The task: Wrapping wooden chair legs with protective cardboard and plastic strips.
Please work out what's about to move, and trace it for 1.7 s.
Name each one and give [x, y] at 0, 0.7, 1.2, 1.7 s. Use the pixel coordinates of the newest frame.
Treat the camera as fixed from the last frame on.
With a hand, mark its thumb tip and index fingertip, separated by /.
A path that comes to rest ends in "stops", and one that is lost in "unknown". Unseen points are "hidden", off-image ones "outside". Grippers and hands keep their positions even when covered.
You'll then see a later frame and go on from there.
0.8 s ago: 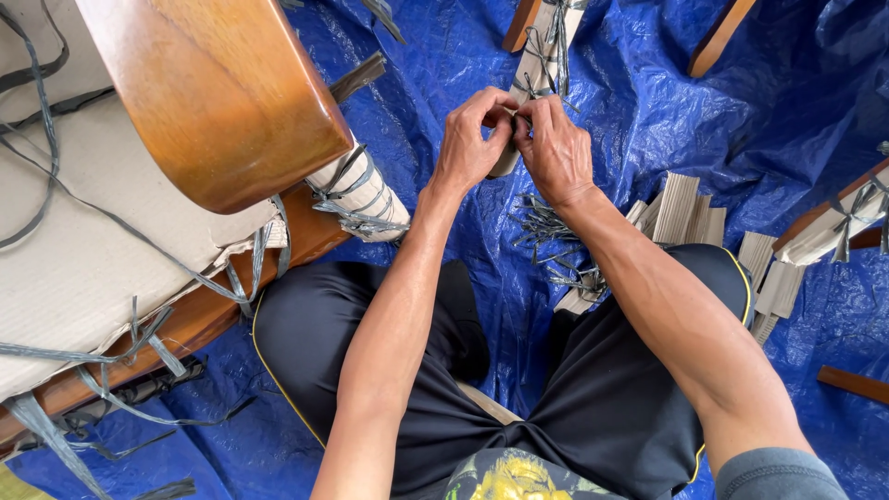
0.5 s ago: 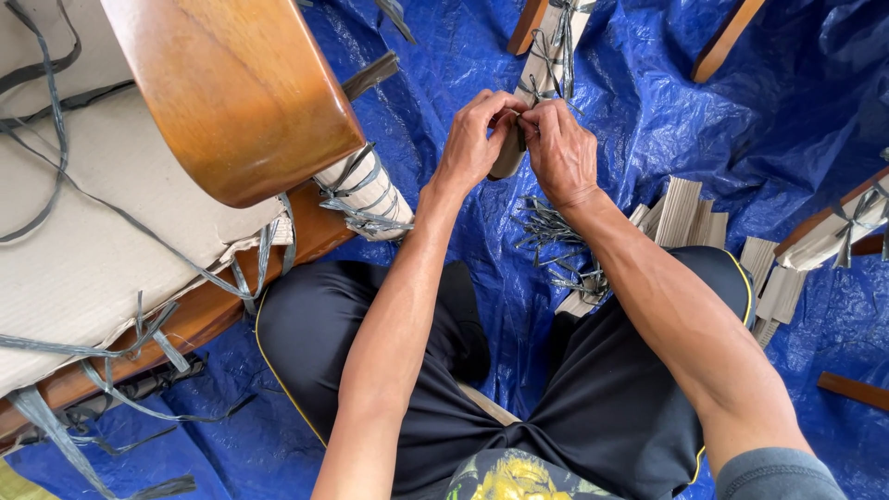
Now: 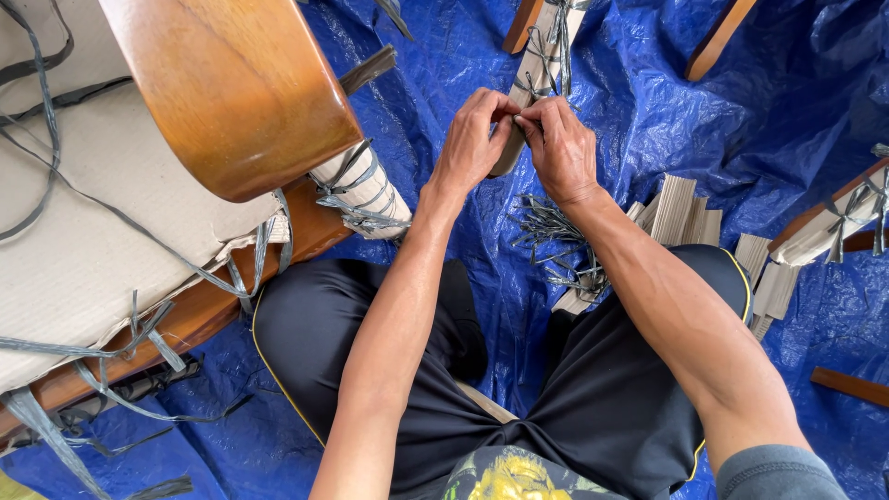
gray plastic tie strip: [514, 118] [515, 130] [527, 120] [539, 109]
bunch of gray plastic strips: [556, 240] [556, 240] [577, 234] [560, 255]
left hand: [511, 117]/[511, 110] [489, 114]/[485, 106] [550, 171]/[544, 105] [573, 267]/[597, 232]
right hand: [520, 121]/[529, 115] [529, 147]/[539, 144] [584, 238]/[601, 224] [559, 256]/[570, 236]

